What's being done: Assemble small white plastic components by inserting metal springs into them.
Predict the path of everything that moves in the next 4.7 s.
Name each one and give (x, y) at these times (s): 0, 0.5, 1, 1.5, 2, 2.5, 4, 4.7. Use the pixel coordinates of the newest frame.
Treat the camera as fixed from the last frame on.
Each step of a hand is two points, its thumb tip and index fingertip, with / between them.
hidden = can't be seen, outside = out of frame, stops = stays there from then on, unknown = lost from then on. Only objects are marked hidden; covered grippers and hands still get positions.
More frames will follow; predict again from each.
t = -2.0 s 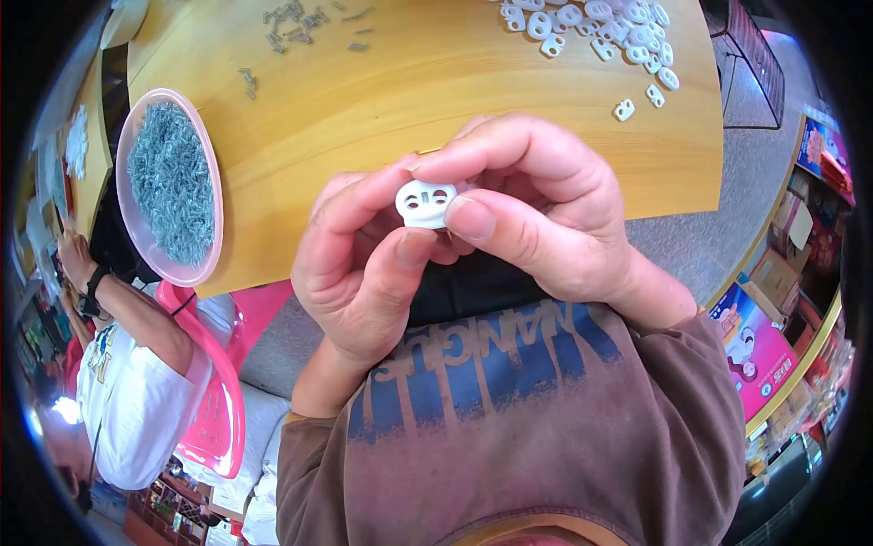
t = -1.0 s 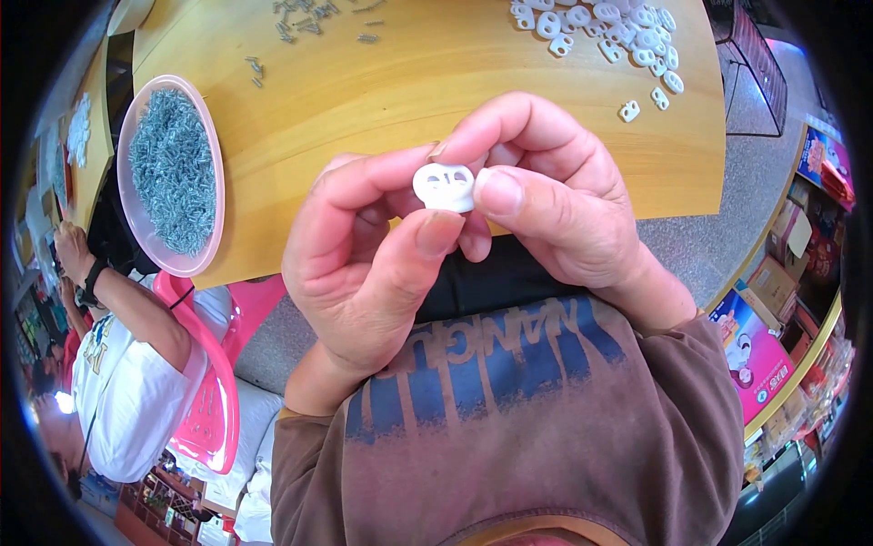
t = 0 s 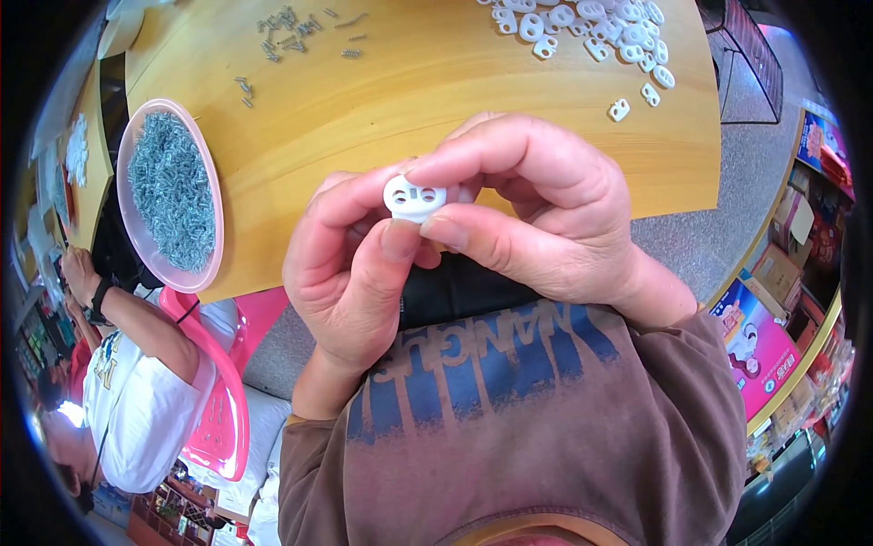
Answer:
white oval two-hole cord lock: (413, 198) (418, 202) (415, 212) (407, 217) (419, 195) (221, 104) hidden hidden
left hand: (402, 229)/(396, 168) (401, 233)/(401, 175) (360, 244)/(393, 181) (340, 235)/(383, 182) (395, 209)/(408, 177) (190, 119)/(212, 88) (349, 144)/(350, 123) (482, 114)/(489, 93)
right hand: (443, 225)/(417, 178) (447, 230)/(422, 178) (463, 218)/(414, 182) (453, 220)/(406, 189) (460, 203)/(428, 172) (440, 174)/(423, 157) (677, 47)/(660, 9) unknown

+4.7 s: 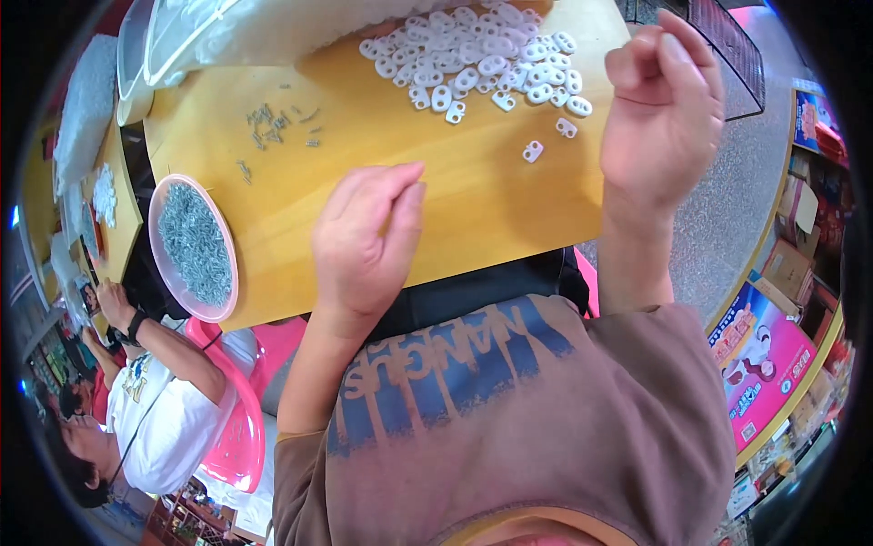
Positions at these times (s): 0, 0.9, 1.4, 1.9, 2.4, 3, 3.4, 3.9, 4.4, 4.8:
small white two-hole plastic insert: (456, 112) hidden hidden (293, 257) (297, 259) (289, 245) (266, 247) (260, 274) (267, 277) (275, 280)
small metal spring: hidden hidden hidden hidden hidden hidden (330, 175) (296, 253) (285, 270) (286, 279)
left hand: (405, 185)/(407, 168) (454, 140)/(450, 128) (375, 226)/(366, 212) (310, 261)/(292, 255) (315, 260)/(294, 256) (301, 250)/(291, 240) (276, 250)/(267, 228) (269, 285)/(252, 238) (274, 286)/(261, 246) (282, 287)/(268, 249)
right hand: (672, 48)/(657, 15) (612, 43)/(595, 17) (341, 103)/(317, 79) (291, 93)/(274, 78) (316, 79)/(306, 79) (287, 88)/(292, 76) (329, 159)/(333, 161) (303, 262)/(304, 244) (298, 274)/(290, 262) (297, 276)/(287, 256)

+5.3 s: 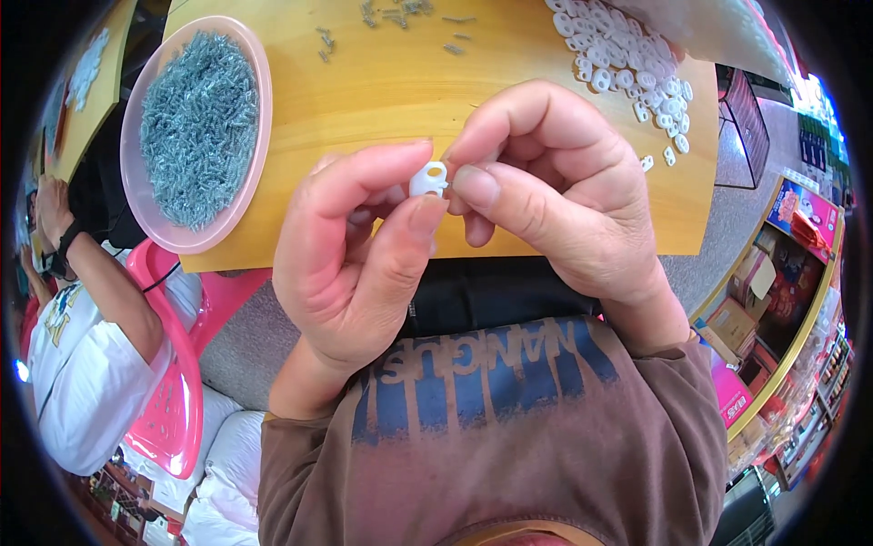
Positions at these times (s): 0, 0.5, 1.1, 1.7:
small white two-hole plastic insert: (428, 180) (430, 183) (424, 206) (423, 206)
small metal spring: (447, 184) (451, 187) (442, 208) (438, 204)
left hand: (429, 213)/(408, 149) (432, 215)/(406, 156) (438, 229)/(421, 164) (440, 229)/(406, 166)
right hand: (479, 180)/(469, 150) (479, 188)/(470, 155) (462, 213)/(454, 158) (460, 214)/(451, 172)

